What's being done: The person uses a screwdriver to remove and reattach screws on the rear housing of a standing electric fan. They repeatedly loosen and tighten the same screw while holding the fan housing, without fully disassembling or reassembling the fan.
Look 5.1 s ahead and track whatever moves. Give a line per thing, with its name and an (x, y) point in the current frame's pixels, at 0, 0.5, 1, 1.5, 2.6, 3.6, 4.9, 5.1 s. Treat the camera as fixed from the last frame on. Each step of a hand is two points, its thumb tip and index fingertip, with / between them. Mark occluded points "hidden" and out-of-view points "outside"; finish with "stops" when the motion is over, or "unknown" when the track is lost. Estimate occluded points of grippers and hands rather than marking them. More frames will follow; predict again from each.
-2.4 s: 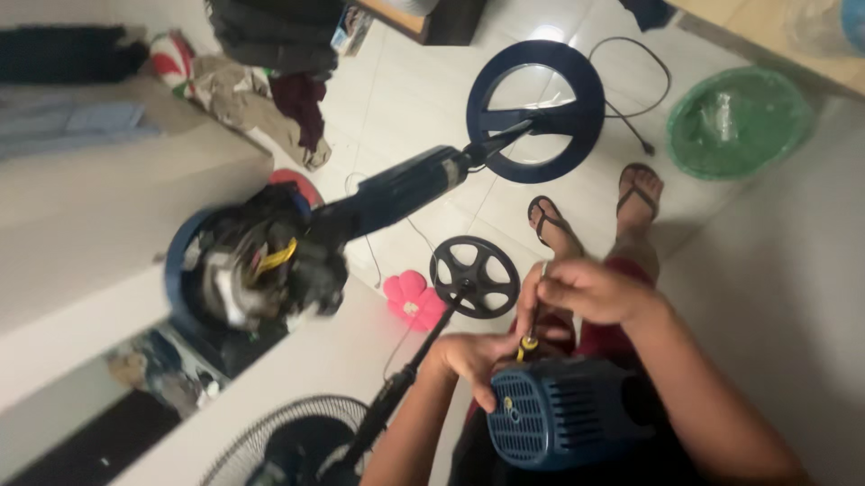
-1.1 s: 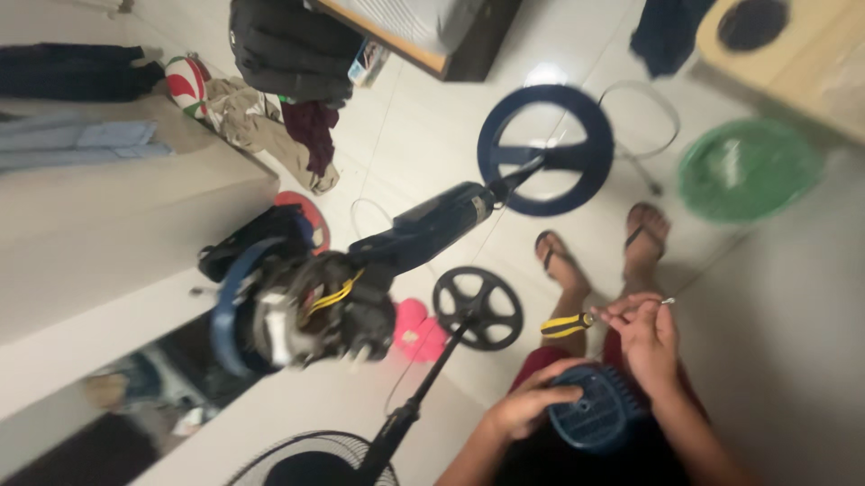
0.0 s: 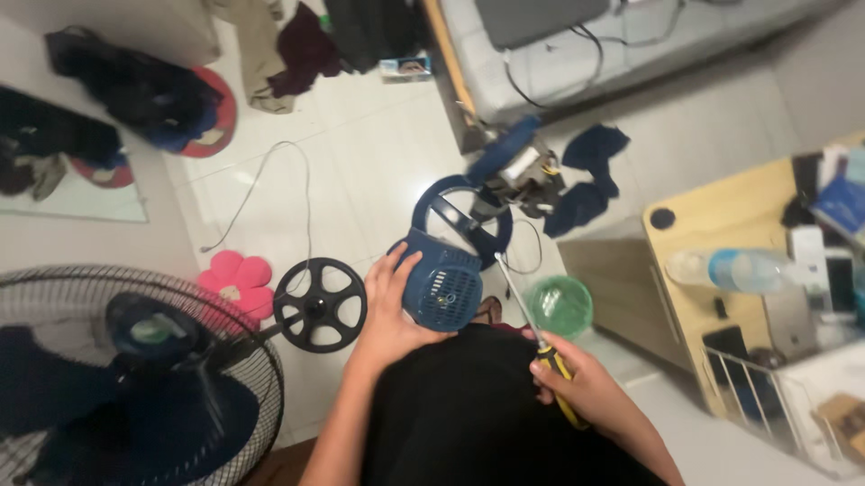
blue plastic fan motor housing: (438, 283) (435, 220) (426, 218) (369, 156) (374, 141) (342, 117) (405, 137) (409, 167)
yellow and black screwdriver: (546, 354) (511, 243) (522, 221) (549, 314) (546, 313) (529, 292) (545, 239) (504, 238)
small metal screw: hidden hidden hidden (412, 206) (435, 210) hidden hidden hidden
left hand: (450, 333)/(417, 255) (451, 275)/(460, 224) (390, 253)/(340, 193) (290, 174)/(344, 134) (299, 168)/(352, 126) (301, 152)/(299, 101) (372, 179)/(315, 123) (405, 212)/(281, 161)
right hand: (528, 368)/(521, 335) (487, 267)/(488, 215) (475, 251)/(493, 201) (564, 338)/(538, 284) (557, 338)/(532, 283) (529, 320)/(532, 273) (511, 235)/(503, 223) (475, 244)/(477, 235)

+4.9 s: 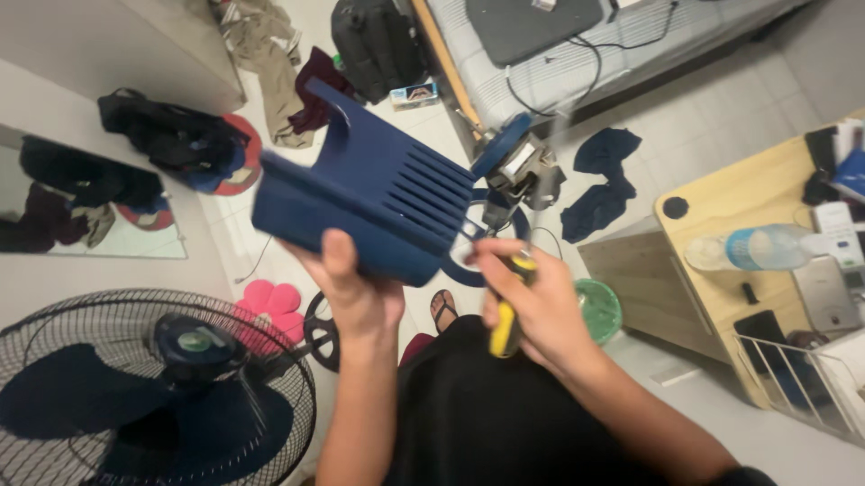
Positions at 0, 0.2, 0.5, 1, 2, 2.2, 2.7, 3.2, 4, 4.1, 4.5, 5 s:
blue plastic fan motor housing: (368, 192) (374, 221) (369, 237) (374, 235) (394, 225) (396, 223) (365, 203) (363, 192) (344, 162) (345, 164) (357, 170) (357, 171)
yellow and black screwdriver: (523, 267) (483, 271) (469, 289) (481, 273) (483, 289) (505, 275) (526, 359) (515, 346) (503, 320) (500, 321) (500, 326) (492, 327)
left hand: (336, 242)/(280, 188) (371, 271)/(250, 231) (376, 295)/(257, 251) (368, 292)/(269, 248) (357, 223)/(343, 212) (351, 227)/(356, 207) (294, 211)/(343, 180) (295, 207)/(345, 171) (303, 170)/(275, 147) (307, 170)/(276, 148) (326, 171)/(292, 153) (326, 171)/(295, 157)
right hand: (489, 268)/(480, 256) (454, 281)/(456, 271) (441, 286)/(436, 281) (452, 293)/(446, 270) (450, 277)/(454, 265) (463, 276)/(466, 262) (521, 384)/(494, 320) (510, 371)/(490, 311) (491, 339)/(483, 295) (498, 331)/(478, 297) (491, 340)/(473, 298) (493, 341)/(470, 293)

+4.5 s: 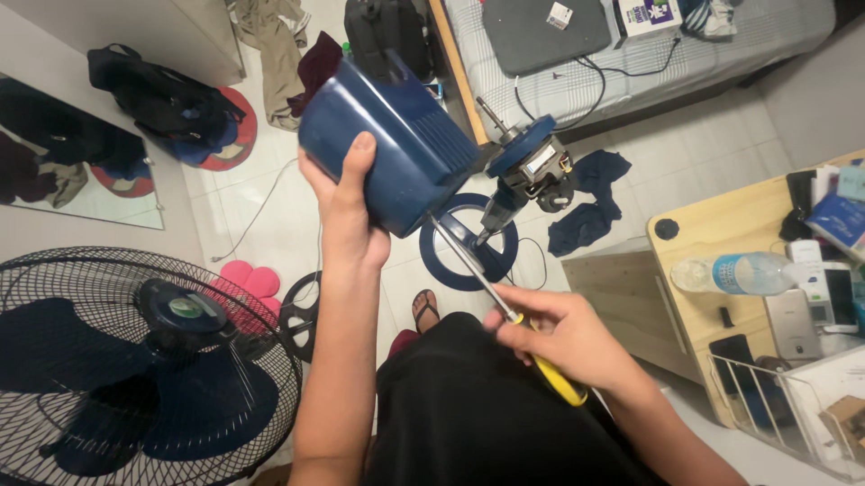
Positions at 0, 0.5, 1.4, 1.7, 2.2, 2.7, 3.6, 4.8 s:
blue plastic fan motor housing: (388, 144) (386, 146) (378, 146) (378, 142) (370, 139) (369, 136) (378, 134) (378, 132)
yellow and black screwdriver: (514, 317) (508, 318) (495, 320) (503, 314) (502, 316) (496, 319) (517, 312) (518, 322)
left hand: (361, 140)/(318, 119) (359, 141)/(318, 125) (346, 138)/(310, 123) (344, 138)/(308, 114) (342, 138)/(295, 115) (341, 141)/(289, 113) (346, 139)/(301, 104) (338, 140)/(302, 97)
right hand: (504, 330)/(487, 288) (509, 331)/(486, 282) (525, 357)/(489, 313) (506, 353)/(502, 335) (521, 378)/(502, 340) (538, 375)/(509, 330) (526, 356)/(525, 319) (527, 359)/(522, 335)

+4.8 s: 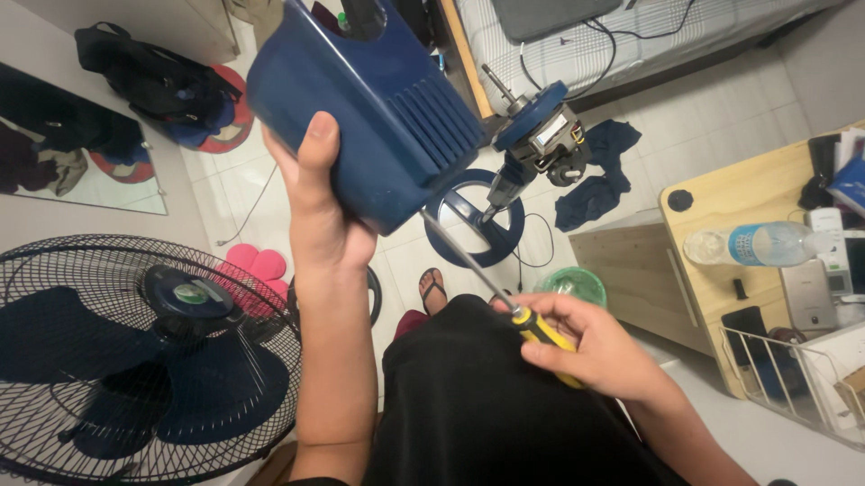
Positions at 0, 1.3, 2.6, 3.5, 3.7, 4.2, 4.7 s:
blue plastic fan motor housing: (365, 115) (390, 122) (521, 309) (471, 252) (476, 232) (469, 220) (482, 229)
yellow and black screwdriver: (518, 313) (507, 192) (708, 248) (623, 254) (689, 213) (515, 195) (564, 191)
left hand: (318, 125)/(282, 76) (345, 153)/(301, 104) (459, 368)/(469, 205) (378, 219)/(436, 162) (388, 207)/(458, 194) (399, 213)/(469, 204) (401, 218)/(473, 211)
right hand: (527, 351)/(522, 326) (468, 213)/(466, 213) (700, 262)/(658, 218) (656, 237)/(626, 211) (696, 235)/(707, 222) (485, 229)/(476, 188) (582, 198)/(564, 186)

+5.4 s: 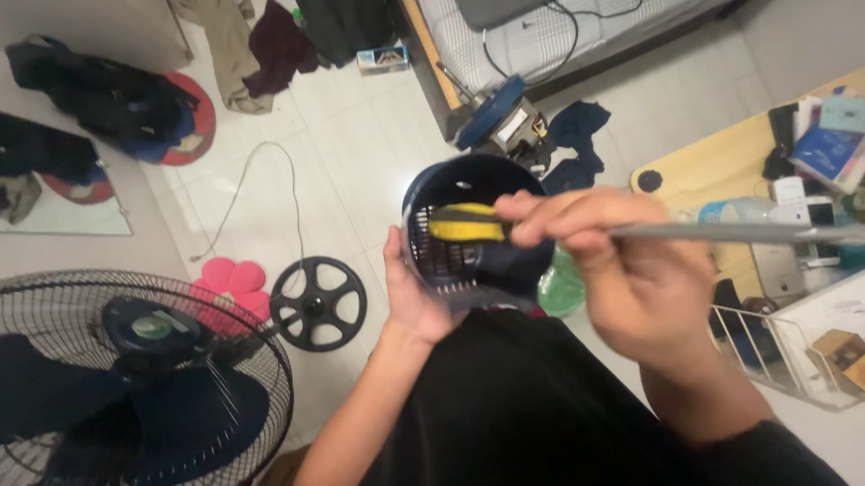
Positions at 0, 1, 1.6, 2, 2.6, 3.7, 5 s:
blue plastic fan motor housing: (477, 229) (495, 301) (518, 277) (498, 277) (493, 302) (483, 307) (479, 306)
yellow and black screwdriver: (554, 227) (719, 319) (596, 255) (657, 305) (543, 309) (547, 304) (558, 287)
small metal screw: hidden hidden (507, 293) (511, 296) hidden hidden (518, 309)
left hand: (392, 229)/(465, 217) (393, 265)/(489, 226) (550, 344)/(492, 280) (527, 333)/(500, 292) (506, 359)/(505, 252) (499, 355)/(490, 243) (508, 354)/(497, 241)
right hand: (570, 218)/(551, 206) (822, 277)/(745, 201) (571, 252)/(570, 226) (628, 298)/(612, 285) (519, 321)/(514, 303) (517, 321)/(515, 302) (525, 318)/(521, 299)

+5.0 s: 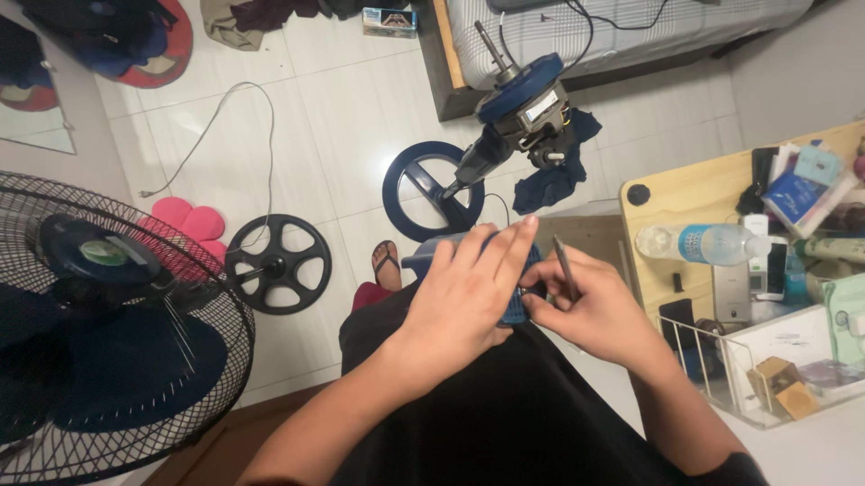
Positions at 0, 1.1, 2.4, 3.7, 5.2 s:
blue plastic fan motor housing: (489, 281) (499, 283) (500, 284) (516, 289) (528, 297)
yellow and black screwdriver: (568, 277) (586, 280) (572, 290) (572, 312) (591, 340)
left hand: (504, 334)/(527, 217) (502, 332)/(525, 216) (501, 339)/(531, 222) (509, 339)/(538, 219) (505, 351)/(568, 218)
right hand: (528, 302)/(527, 282) (539, 303)/(524, 281) (530, 308)/(523, 283) (541, 304)/(535, 285) (555, 321)/(541, 304)

